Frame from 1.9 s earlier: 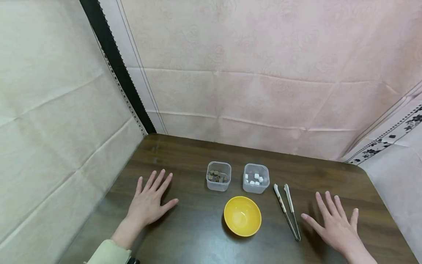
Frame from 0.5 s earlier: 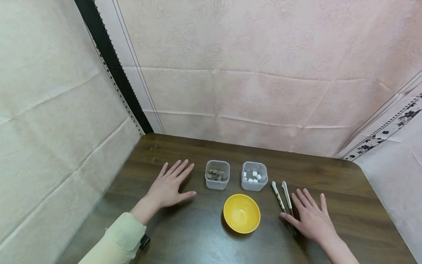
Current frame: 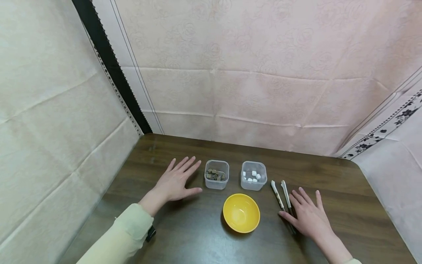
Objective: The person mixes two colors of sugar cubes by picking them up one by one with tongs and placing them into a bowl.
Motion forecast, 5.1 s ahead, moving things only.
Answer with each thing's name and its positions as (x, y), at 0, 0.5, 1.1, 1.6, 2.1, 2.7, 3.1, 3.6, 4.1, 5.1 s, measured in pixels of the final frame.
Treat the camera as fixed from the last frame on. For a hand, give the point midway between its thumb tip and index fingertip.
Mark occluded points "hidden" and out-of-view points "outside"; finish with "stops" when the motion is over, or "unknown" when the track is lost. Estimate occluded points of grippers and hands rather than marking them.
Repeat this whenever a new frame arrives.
white-tipped metal tongs: (285, 206) (285, 205) (284, 203) (284, 201) (282, 201) (286, 195) (290, 189) (297, 189) (297, 191) (289, 194)
right hand: (282, 204) (284, 204) (282, 201) (283, 202) (283, 201) (282, 198) (287, 192) (291, 187) (289, 190) (283, 197)

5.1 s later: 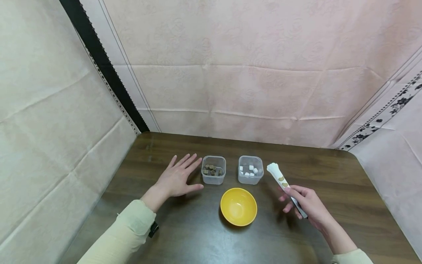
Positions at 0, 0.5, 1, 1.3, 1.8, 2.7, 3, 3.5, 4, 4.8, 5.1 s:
white-tipped metal tongs: (286, 188) (284, 187) (276, 180) (266, 174) (252, 167) (241, 164) (238, 164) (228, 163) (223, 163) (219, 165) (217, 166)
right hand: (280, 190) (278, 190) (272, 187) (265, 183) (256, 176) (246, 172) (240, 169) (233, 166) (230, 165) (225, 160) (224, 159)

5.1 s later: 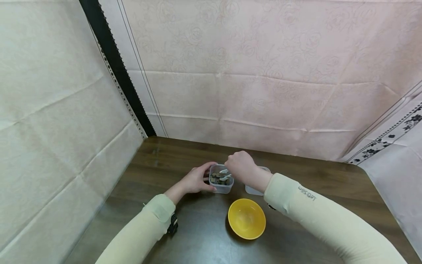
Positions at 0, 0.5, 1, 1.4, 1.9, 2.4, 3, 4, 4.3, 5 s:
white-tipped metal tongs: (226, 174) (225, 174) (224, 173) (225, 173) (225, 173) (230, 171) (237, 170) (257, 188) (261, 201) (253, 213)
brown sugar cube: hidden hidden hidden hidden hidden hidden (224, 173) (239, 188) (242, 202) (239, 215)
right hand: (232, 167) (231, 168) (229, 168) (229, 169) (230, 169) (237, 170) (247, 173) (270, 190) (272, 204) (264, 215)

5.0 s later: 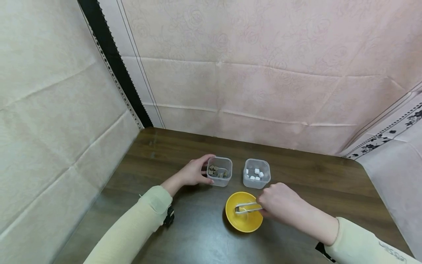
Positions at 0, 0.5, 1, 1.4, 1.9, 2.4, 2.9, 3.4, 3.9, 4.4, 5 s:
white-tipped metal tongs: (252, 208) (251, 206) (251, 183) (242, 169) (232, 164) (226, 169) (224, 172) (222, 172) (223, 169) (231, 164) (245, 169)
right hand: (262, 211) (262, 210) (260, 186) (250, 173) (240, 166) (233, 168) (229, 168) (228, 169) (230, 168) (240, 166) (253, 172)

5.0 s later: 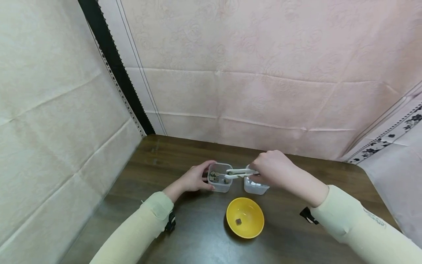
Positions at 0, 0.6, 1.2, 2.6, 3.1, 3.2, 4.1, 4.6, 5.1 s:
white-tipped metal tongs: (245, 173) (255, 186) (259, 202) (255, 205) (251, 178) (249, 175) (230, 170) (226, 173) (224, 177)
brown sugar cube: (229, 173) (238, 186) (242, 203) (243, 217) stops
right hand: (252, 176) (267, 189) (269, 208) (265, 209) (261, 182) (257, 179) (238, 169) (233, 170) (229, 171)

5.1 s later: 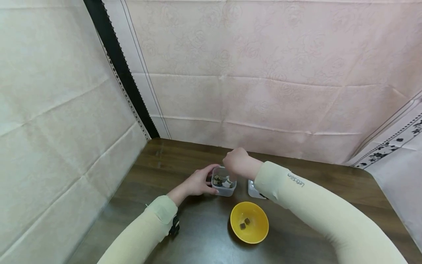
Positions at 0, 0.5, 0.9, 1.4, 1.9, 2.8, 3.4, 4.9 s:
white-tipped metal tongs: (228, 180) (227, 182) (228, 182) (229, 179) (235, 175) (259, 189) (264, 202) (258, 213)
brown sugar cube: hidden hidden hidden hidden hidden (244, 190) (250, 203) (249, 213)
right hand: (232, 174) (232, 176) (231, 178) (233, 176) (244, 177) (269, 194) (274, 209) (268, 215)

